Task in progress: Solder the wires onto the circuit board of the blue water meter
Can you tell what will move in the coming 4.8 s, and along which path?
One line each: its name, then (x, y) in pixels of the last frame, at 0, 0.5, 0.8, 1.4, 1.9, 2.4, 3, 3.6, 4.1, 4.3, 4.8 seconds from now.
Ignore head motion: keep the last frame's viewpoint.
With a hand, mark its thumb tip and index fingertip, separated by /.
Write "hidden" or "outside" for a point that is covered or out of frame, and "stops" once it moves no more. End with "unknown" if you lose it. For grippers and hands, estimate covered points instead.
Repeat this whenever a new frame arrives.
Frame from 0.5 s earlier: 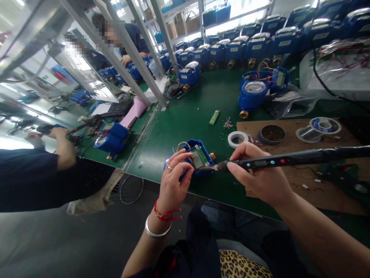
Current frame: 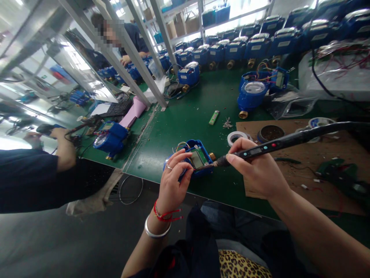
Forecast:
black soldering iron: (262, 150) (262, 152) (261, 151) (270, 150) (263, 151) (263, 151) (263, 149) (287, 146) (290, 148) (292, 150) (285, 151)
right hand: (227, 155)/(231, 159) (228, 156)/(232, 160) (227, 156)/(231, 159) (232, 155)/(235, 159) (227, 156)/(232, 159) (227, 156)/(232, 159) (228, 154)/(233, 157) (248, 143)/(252, 147) (253, 143)/(257, 147) (254, 145)/(258, 148) (240, 154)/(246, 156)

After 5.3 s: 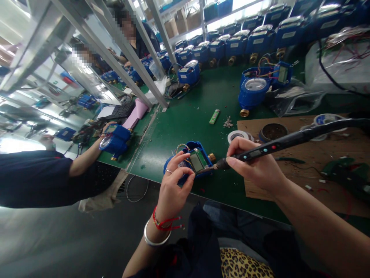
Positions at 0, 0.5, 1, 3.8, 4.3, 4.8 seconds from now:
black soldering iron: (262, 151) (262, 153) (262, 154) outside outside outside
right hand: (227, 159)/(231, 160) (226, 159)/(230, 160) (225, 160)/(230, 160) outside outside (357, 145)/(354, 133)

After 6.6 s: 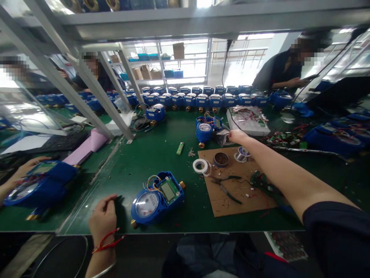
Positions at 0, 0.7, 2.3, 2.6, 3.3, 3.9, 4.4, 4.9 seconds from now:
solder spool with blue label: (243, 154) (241, 154) (245, 155) (239, 160) (221, 173) (223, 171) stops
strand of solder wire: hidden hidden hidden hidden (177, 214) (183, 214) (178, 222) (173, 223)
right hand: (226, 139)/(228, 136) (239, 154)/(237, 144) (250, 158)/(252, 160) (242, 162)/(245, 164) (177, 221)/(180, 222) (188, 223)/(185, 224) (178, 230)/(181, 233) (174, 224)/(179, 230)

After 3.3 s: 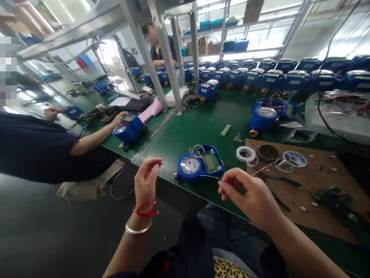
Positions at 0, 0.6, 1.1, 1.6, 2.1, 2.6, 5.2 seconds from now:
strand of solder wire: (221, 180) (225, 183) (219, 188) (214, 186) (217, 175) (210, 188) (218, 183)
left hand: (158, 166)/(160, 160) (214, 184)/(221, 188) (216, 196)/(223, 198) (209, 189)/(208, 192) (204, 180)/(206, 183) (200, 177)/(200, 180) (204, 172)/(205, 175)
right hand: (220, 185)/(222, 187) (228, 192)/(225, 192) (219, 193)/(221, 197) (216, 186)/(219, 194) (227, 176)/(223, 176) (215, 192)/(210, 191) (263, 172)/(267, 169)

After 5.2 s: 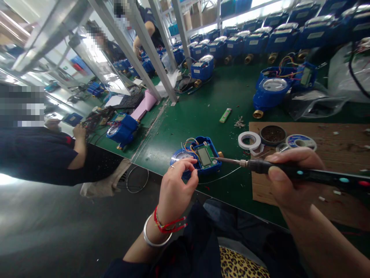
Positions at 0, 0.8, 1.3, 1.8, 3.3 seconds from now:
black soldering iron: (315, 175) (291, 167) (288, 167) (288, 168) (286, 163)
right hand: (264, 166)/(269, 162) (242, 167)/(248, 166) (240, 167)/(245, 166) (239, 169)/(244, 168) (240, 165)/(245, 166)

